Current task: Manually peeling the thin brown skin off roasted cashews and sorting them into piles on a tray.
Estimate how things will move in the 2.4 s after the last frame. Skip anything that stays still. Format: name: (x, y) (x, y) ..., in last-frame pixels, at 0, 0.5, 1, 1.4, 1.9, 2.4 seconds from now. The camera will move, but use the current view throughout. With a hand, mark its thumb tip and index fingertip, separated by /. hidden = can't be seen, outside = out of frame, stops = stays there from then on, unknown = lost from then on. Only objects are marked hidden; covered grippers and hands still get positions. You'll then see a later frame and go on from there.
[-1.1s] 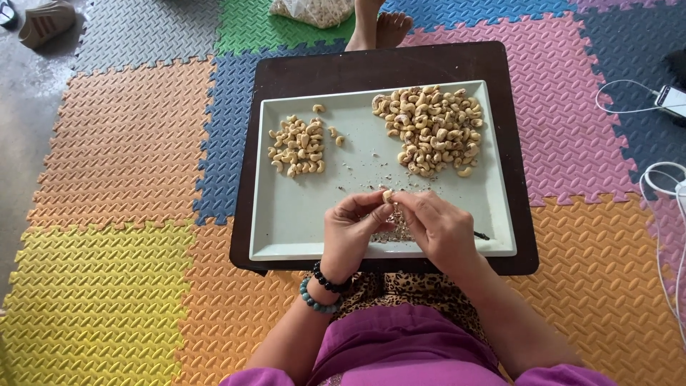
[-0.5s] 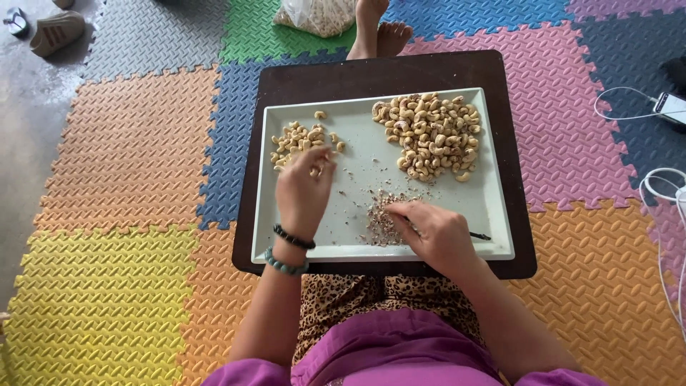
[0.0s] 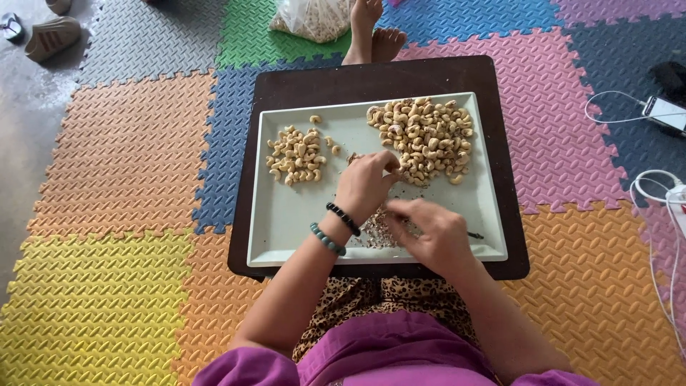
small black-handled knife: (473, 235) (428, 206) (422, 207) (439, 201) (453, 218) (469, 238)
cashew with brown skin: (396, 175) (392, 200) (382, 207) (378, 204) stops
left hand: (398, 177)/(396, 167) (390, 203)/(392, 193) (378, 210)/(383, 202) (370, 210)/(375, 200) (375, 209)/(370, 199) (377, 212)/(371, 204)
right hand: (386, 219)/(384, 207) (393, 207)/(405, 174) (388, 210)/(400, 166) (411, 203)/(412, 190) (389, 209)/(383, 186) (386, 208)/(378, 195)

